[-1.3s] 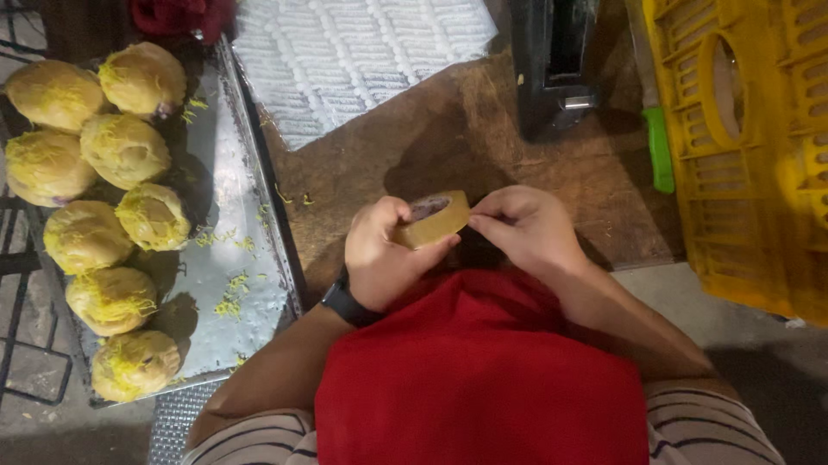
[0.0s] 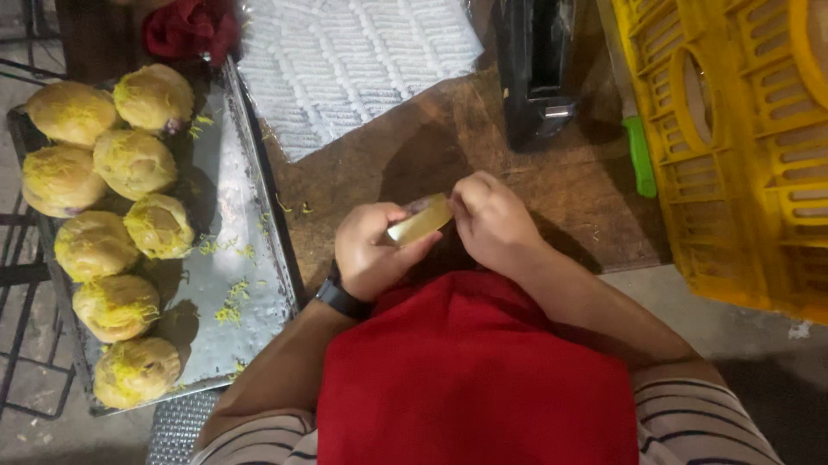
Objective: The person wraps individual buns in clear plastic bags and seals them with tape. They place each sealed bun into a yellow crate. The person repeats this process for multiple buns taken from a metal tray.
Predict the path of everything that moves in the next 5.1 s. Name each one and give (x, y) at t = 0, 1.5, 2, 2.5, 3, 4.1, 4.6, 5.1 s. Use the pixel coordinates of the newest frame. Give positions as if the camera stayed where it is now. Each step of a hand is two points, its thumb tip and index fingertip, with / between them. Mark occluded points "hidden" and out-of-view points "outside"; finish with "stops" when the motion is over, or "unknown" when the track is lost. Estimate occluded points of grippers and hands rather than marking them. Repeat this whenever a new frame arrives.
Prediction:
roll of clear tape: (419, 220) (497, 238) (503, 228) (493, 229) (498, 223) (549, 240) (517, 230) (511, 232)
black tape dispenser spool: hidden (497, 229) (497, 229) (497, 229) (497, 229) (482, 225) (479, 193) (512, 233)
left hand: (434, 240)/(405, 221) (479, 190)/(477, 211) (490, 199)/(469, 203) (480, 203)/(466, 188) (477, 206)/(470, 172) (485, 255)/(484, 192) (490, 219)/(486, 155) (499, 265)/(490, 252)
right hand: (458, 206)/(461, 203) (548, 263)/(553, 259) (533, 261)/(551, 264) (525, 248)/(534, 249) (545, 244)/(555, 240) (596, 237)/(595, 244) (560, 236)/(576, 237) (540, 237)/(552, 239)

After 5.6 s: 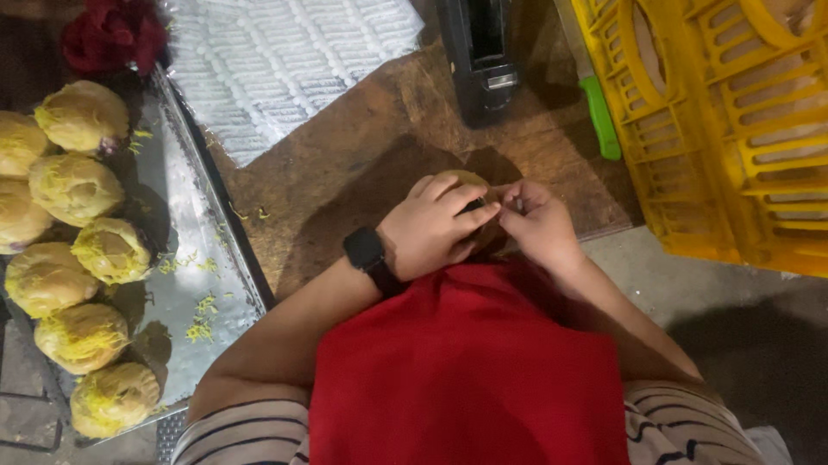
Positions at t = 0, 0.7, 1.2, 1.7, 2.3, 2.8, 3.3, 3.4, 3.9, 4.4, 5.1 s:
roll of clear tape: (466, 207) (467, 210) (454, 200) (471, 209) (476, 218) (470, 212) (459, 198) (459, 201) (480, 143) outside outside
black tape dispenser spool: (471, 207) hidden hidden hidden hidden (465, 214) (461, 213) (461, 218) (476, 164) outside outside
left hand: (469, 246)/(497, 210) (471, 245)/(496, 194) (473, 236)/(500, 200) (477, 234)/(486, 176) (494, 194)/(502, 156) (478, 201)/(489, 144) (448, 221)/(449, 186) (446, 221)/(451, 189) (454, 135)/(458, 58) (494, 111)/(470, 56) (488, 104)/(483, 49)
right hand: (500, 212)/(504, 208) (495, 222)/(496, 207) (492, 216)/(495, 203) (503, 207)/(504, 202) (499, 217)/(509, 219) (517, 196)/(506, 196) (514, 174)/(524, 175) (519, 177)/(530, 182) (545, 146)/(554, 154) outside outside

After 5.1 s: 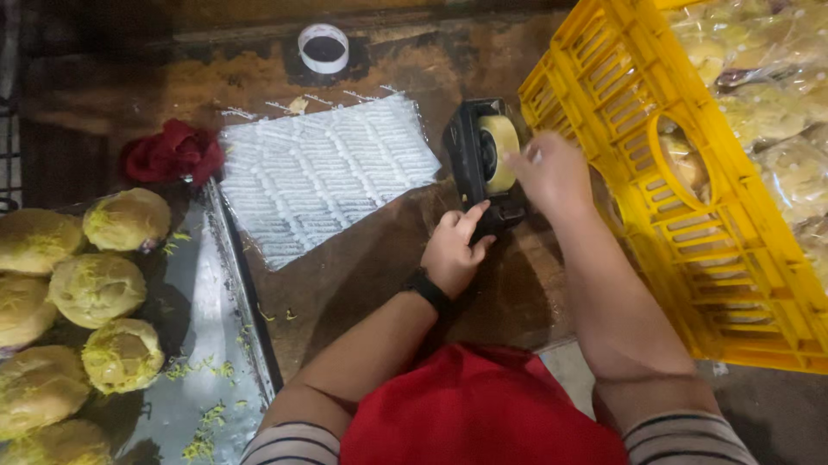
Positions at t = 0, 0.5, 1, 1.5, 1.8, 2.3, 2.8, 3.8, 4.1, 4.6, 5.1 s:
roll of clear tape: (495, 152) (494, 158) (480, 158) stops
black tape dispenser spool: (485, 154) (465, 155) stops
stack of printed plastic wrappers: (329, 173) (329, 173) (329, 173) (329, 173) (329, 173) (313, 177) (327, 163) (299, 161) (303, 164) (309, 179) (344, 219)
single clear printed plastic wrapper: hidden hidden hidden hidden hidden hidden hidden hidden hidden (364, 173) (312, 261)
left hand: (489, 238)/(486, 201) (490, 240)/(485, 202) (490, 242)/(493, 205) (493, 239)/(520, 204) (419, 227)/(426, 188) (352, 211)/(348, 207) (293, 211)/(300, 188) (379, 214)/(369, 199) (372, 196)/(367, 201) (358, 180)/(353, 178) (294, 272)/(283, 245)
right hand: (507, 155)/(529, 157) (533, 238)/(534, 246) (503, 255)/(498, 265) (490, 265)/(481, 268) (540, 294)/(555, 290) (478, 267)/(482, 267) (364, 209)/(375, 172) (401, 179)/(386, 157) (393, 201)/(388, 185) (377, 216)/(378, 184) (390, 248)/(387, 230)

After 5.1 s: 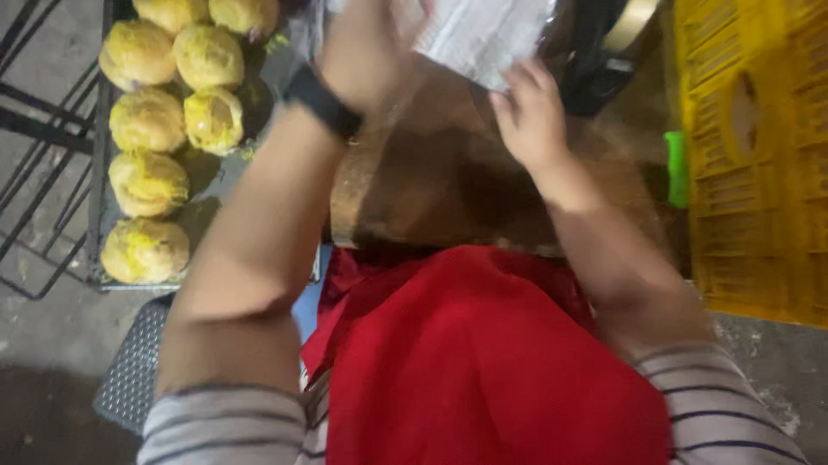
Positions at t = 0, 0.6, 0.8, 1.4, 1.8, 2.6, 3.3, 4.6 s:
stack of printed plastic wrappers: (472, 28) (439, 1) stops
single clear printed plastic wrapper: (433, 39) (435, 143) (420, 140) (422, 141) (427, 148) (426, 129) (436, 131) (437, 155)
bun with grated cheese topping: (145, 251) (145, 251) (145, 251) (133, 233) (166, 198) (431, 145) (445, 150) (430, 166)
left hand: (413, 43)/(412, 6) (453, 194)/(451, 178) (437, 244)/(433, 183) (104, 251)/(99, 245) (137, 230)/(155, 185) (412, 194)/(405, 160) (444, 190)/(458, 150) (406, 181)/(417, 160)
right hand: (498, 96)/(503, 74) (550, 249)/(557, 241) (554, 253)/(562, 240) (473, 249)/(458, 207) (463, 242)/(461, 232) (437, 166)/(449, 130) (469, 147)/(469, 120) (455, 205)/(449, 141)

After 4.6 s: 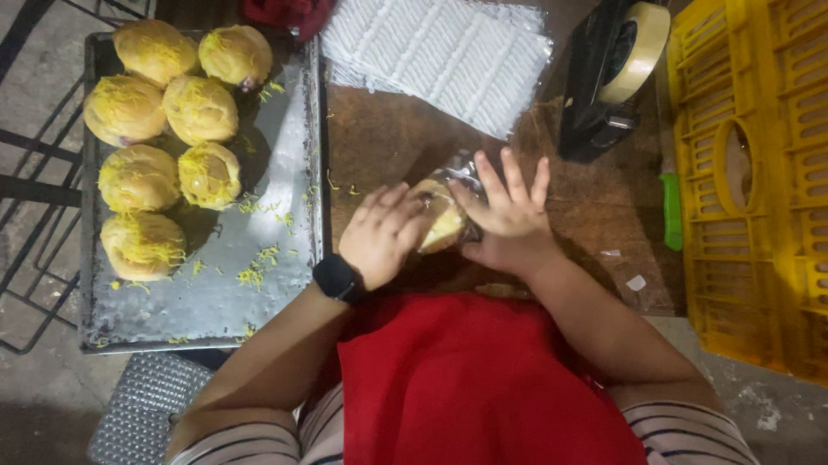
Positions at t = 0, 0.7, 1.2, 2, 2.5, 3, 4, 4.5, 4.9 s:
single clear printed plastic wrapper: (444, 204) (471, 197) (472, 194) (458, 191) (458, 198) (465, 212) (489, 213) stops
bun with grated cheese topping: (437, 216) (477, 210) (481, 201) (460, 199) (461, 201) (471, 209) (510, 213) (510, 208) (496, 210)
left hand: (414, 234)/(425, 213) (433, 241)/(456, 220) (433, 239)/(455, 216) (432, 242)/(446, 225) (444, 193)/(429, 159) (452, 241)/(455, 218) (458, 243)/(483, 222) (468, 247)/(481, 223) (472, 250)/(482, 231)
right hand: (462, 249)/(454, 188) (630, 99)/(629, 93) (657, 99)/(650, 102) (456, 194)/(475, 198) (479, 223)/(483, 215) (480, 241)/(478, 215) (642, 99)/(628, 107) (577, 174)/(582, 171) (488, 225)/(518, 243)

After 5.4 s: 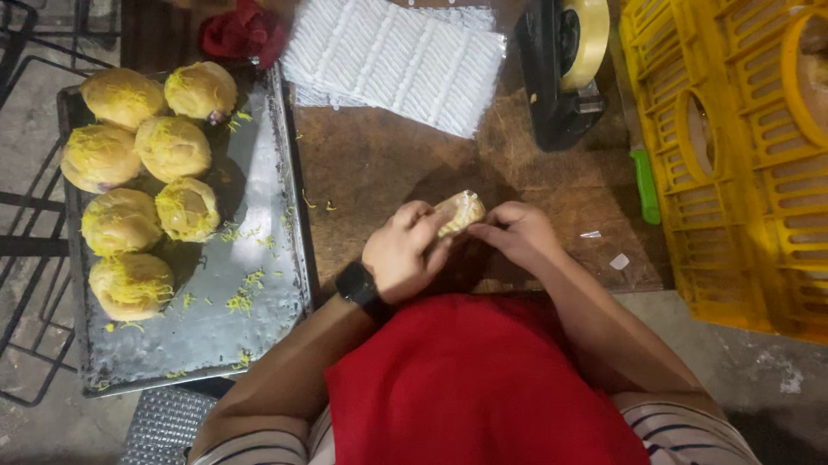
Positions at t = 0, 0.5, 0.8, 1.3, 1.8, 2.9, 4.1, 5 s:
single clear printed plastic wrapper: (455, 214) (457, 214) (454, 203) (459, 203) (455, 192) (462, 224) (463, 218) outside
bun with grated cheese topping: (455, 214) (452, 214) (452, 209) (457, 209) (452, 201) (462, 224) (460, 219) outside
left hand: (447, 243)/(447, 209) (448, 238)/(424, 173) (445, 235)/(415, 172) (449, 231)/(419, 201) (444, 225)/(416, 210) (450, 252)/(459, 227) (448, 252)/(466, 231) (460, 149)/(461, 128)
right hand: (469, 228)/(479, 228) (476, 237)/(478, 198) (489, 213)/(492, 207) (477, 226)/(478, 197) (485, 214)/(505, 170) (519, 197)/(508, 194) (477, 230)/(490, 243) outside

